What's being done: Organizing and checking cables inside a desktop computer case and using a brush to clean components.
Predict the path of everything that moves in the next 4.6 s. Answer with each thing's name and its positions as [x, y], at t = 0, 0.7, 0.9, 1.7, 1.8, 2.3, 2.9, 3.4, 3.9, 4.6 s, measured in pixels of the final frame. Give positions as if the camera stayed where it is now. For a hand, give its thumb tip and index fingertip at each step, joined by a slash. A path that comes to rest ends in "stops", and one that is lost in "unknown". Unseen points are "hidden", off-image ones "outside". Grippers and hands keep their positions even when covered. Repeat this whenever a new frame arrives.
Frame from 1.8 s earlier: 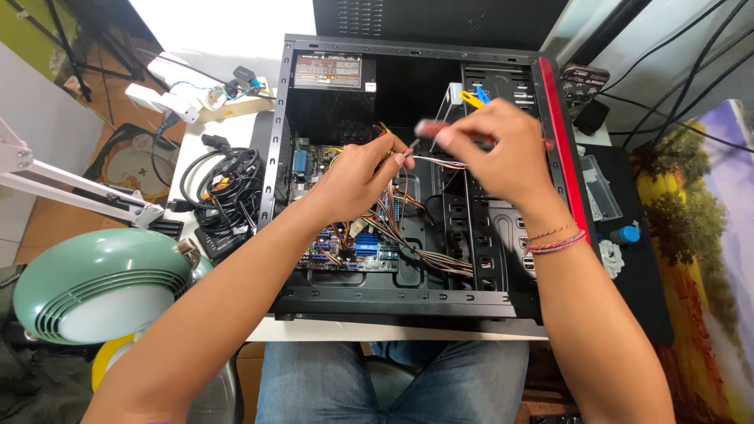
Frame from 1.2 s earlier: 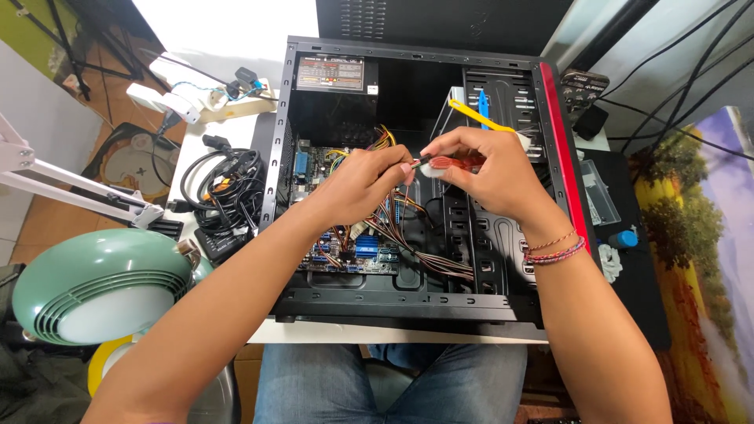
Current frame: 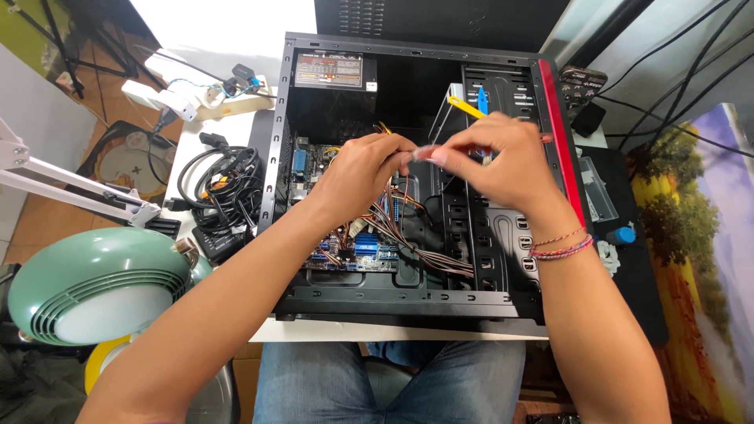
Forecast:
red toothbrush with white bristles: [476, 148] [487, 136] [478, 139] [473, 141] [473, 142] stops
left hand: [407, 154]/[411, 152] [405, 149]/[410, 147] [411, 153]/[415, 154] [402, 154]/[418, 152] [403, 154]/[420, 151] [405, 156]/[411, 174] [406, 160]/[402, 178] [400, 157]/[401, 175] [402, 163]/[405, 175] [403, 162]/[400, 183]
right hand: [437, 157]/[445, 150] [453, 139]/[454, 128] [445, 149]/[452, 137] [428, 166]/[438, 150] [435, 161]/[444, 147] [433, 163]/[439, 151] [433, 156]/[440, 148] [430, 164]/[440, 152] [427, 173]/[440, 158] [432, 171]/[441, 158]

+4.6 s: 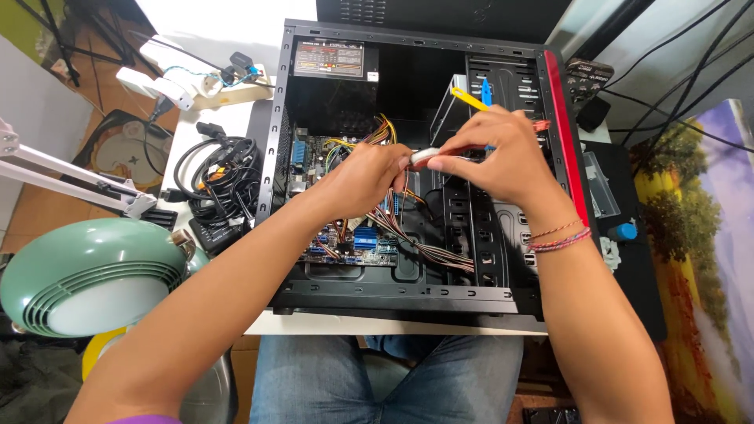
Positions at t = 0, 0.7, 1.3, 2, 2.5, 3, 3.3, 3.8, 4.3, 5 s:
left hand: [405, 158]/[401, 179] [404, 154]/[409, 171] [407, 160]/[409, 163] [403, 170]/[409, 159] [402, 159]/[408, 159] [408, 158]/[406, 155] [410, 157]/[406, 156] [420, 165]/[410, 164] [412, 153]/[400, 156] [413, 157]/[398, 151]
right hand: [434, 167]/[443, 154] [431, 157]/[440, 152] [432, 155]/[441, 151] [431, 161]/[441, 153] [422, 169]/[435, 160] [441, 157]/[451, 150] [440, 148]/[449, 143] [439, 145]/[452, 149] [438, 136]/[449, 149] [437, 147]/[451, 156]

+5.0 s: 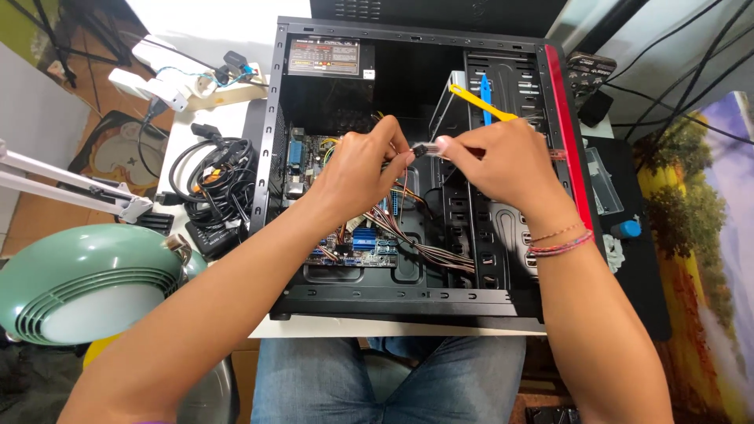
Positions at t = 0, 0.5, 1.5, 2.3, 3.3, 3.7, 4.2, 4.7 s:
red toothbrush with white bristles: [481, 152] [490, 137] [485, 133] [487, 134] [487, 144] [488, 138] [485, 137] [478, 140]
left hand: [413, 155]/[399, 150] [406, 148]/[400, 145] [425, 166]/[407, 148] [424, 165]/[408, 148] [414, 144]/[419, 140] stops
right hand: [438, 145]/[453, 155] [458, 127]/[462, 127] [457, 131]/[456, 127] [459, 129]/[459, 124] [446, 147]/[449, 142] [450, 141]/[454, 131] [450, 143]/[454, 131] [439, 149]/[442, 133]

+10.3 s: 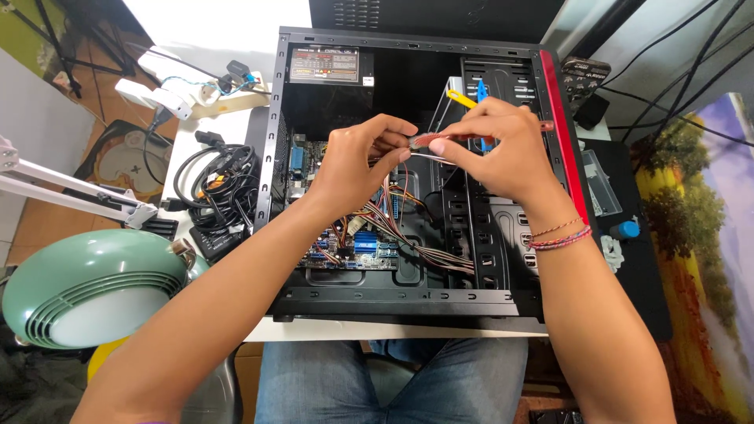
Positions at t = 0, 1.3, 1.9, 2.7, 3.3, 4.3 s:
left hand: [408, 152]/[412, 130] [405, 156]/[413, 131] [405, 149]/[412, 135] [404, 145]/[413, 142] stops
right hand: [440, 146]/[447, 134] [428, 157]/[433, 145] [434, 163]/[442, 150] [433, 156]/[438, 144] [431, 161]/[441, 142] [424, 164]/[435, 146]

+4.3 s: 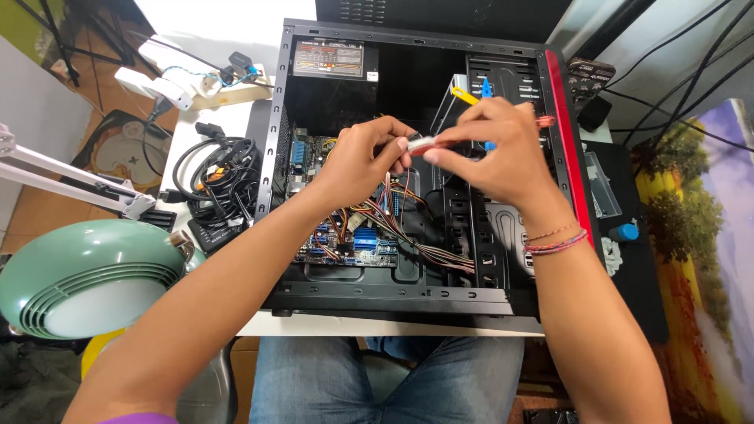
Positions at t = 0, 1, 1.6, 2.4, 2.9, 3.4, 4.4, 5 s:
red toothbrush with white bristles: [476, 135] [480, 138] [480, 130] [478, 132] [481, 137] [545, 104] [535, 126] [535, 203]
yellow-handled brush: [472, 100] [472, 100] [472, 100] [472, 100] [472, 100] [472, 100] [472, 100] [497, 104]
thin multicolored wires with black connectors: [410, 146] [417, 146] [412, 139] [417, 142] [420, 146] [424, 148] [427, 154] [421, 155]
left hand: [405, 141]/[414, 143] [407, 138]/[407, 136] [401, 128]/[405, 126] [407, 134]/[410, 134] [411, 143]/[407, 138] [410, 147]/[412, 147] [413, 166]/[417, 140] [414, 165]/[420, 151]
right hand: [429, 161]/[440, 143] [441, 139]/[444, 131] [443, 132]/[444, 120] [441, 137]/[442, 124] [443, 141]/[450, 133] [537, 102]/[529, 84] [521, 114]/[528, 106] [496, 117]/[505, 108]

